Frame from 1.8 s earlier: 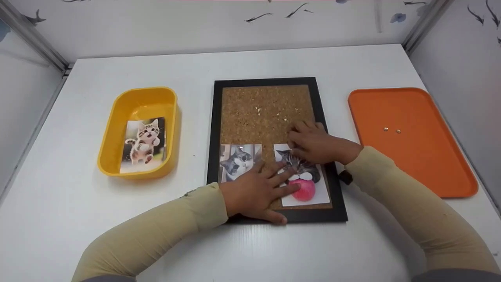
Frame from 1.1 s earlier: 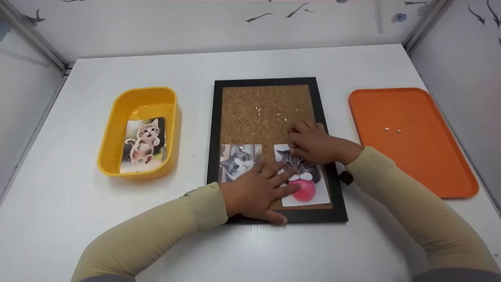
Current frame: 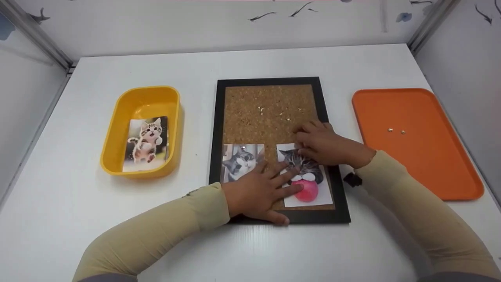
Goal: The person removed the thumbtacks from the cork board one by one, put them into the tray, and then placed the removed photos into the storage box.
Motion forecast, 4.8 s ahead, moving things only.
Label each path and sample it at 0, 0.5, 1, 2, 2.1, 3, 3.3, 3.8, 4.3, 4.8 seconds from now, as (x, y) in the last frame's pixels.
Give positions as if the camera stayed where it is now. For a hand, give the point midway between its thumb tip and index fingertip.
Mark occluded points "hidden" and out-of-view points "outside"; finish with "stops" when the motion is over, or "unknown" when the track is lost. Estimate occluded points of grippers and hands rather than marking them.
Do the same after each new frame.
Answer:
right hand: (302, 153) (312, 150) (330, 151) (382, 145) (388, 144) (400, 141) (399, 143) (393, 142) (383, 139) (344, 144)

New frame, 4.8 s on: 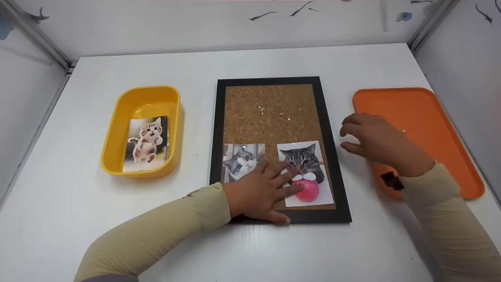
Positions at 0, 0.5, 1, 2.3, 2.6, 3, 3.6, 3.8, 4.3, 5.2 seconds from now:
right hand: (345, 144) (319, 147) (310, 151) (309, 152) (310, 158) (310, 160) (313, 150) (312, 154) (316, 157) (319, 160)

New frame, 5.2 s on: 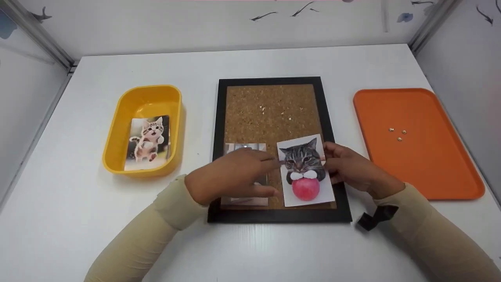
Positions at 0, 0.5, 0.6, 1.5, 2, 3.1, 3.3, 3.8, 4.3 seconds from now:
left hand: (280, 181) (197, 152) (183, 147) (118, 133) (128, 140) (133, 149) stops

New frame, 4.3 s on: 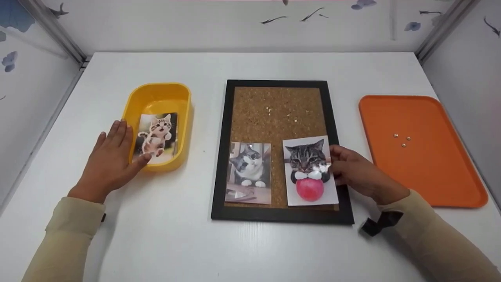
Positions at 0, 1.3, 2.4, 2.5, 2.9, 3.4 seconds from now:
photo of tabby cat with pink ball: (310, 171) (294, 151) (237, 146) (233, 145) (218, 136) (196, 122)
right hand: (325, 162) (308, 141) (251, 134) (247, 132) (232, 125) (213, 114)

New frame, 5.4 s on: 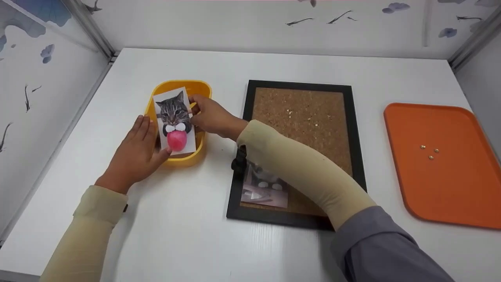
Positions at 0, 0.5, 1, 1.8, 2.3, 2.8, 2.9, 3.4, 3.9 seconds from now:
photo of tabby cat with pink ball: (175, 122) (171, 126) (170, 128) (169, 130) (176, 131) (175, 132) (175, 132) (174, 134) (173, 130)
right hand: (190, 115) (185, 117) (185, 119) (183, 124) (193, 126) (192, 128) (193, 129) stops

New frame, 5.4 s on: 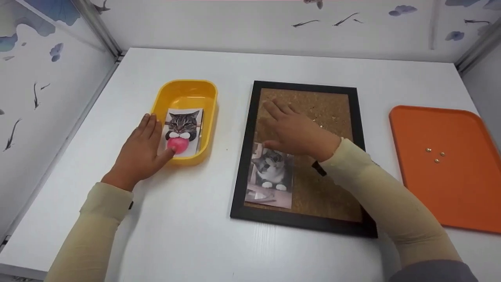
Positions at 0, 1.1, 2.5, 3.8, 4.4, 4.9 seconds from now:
right hand: (265, 133) (275, 150) unknown

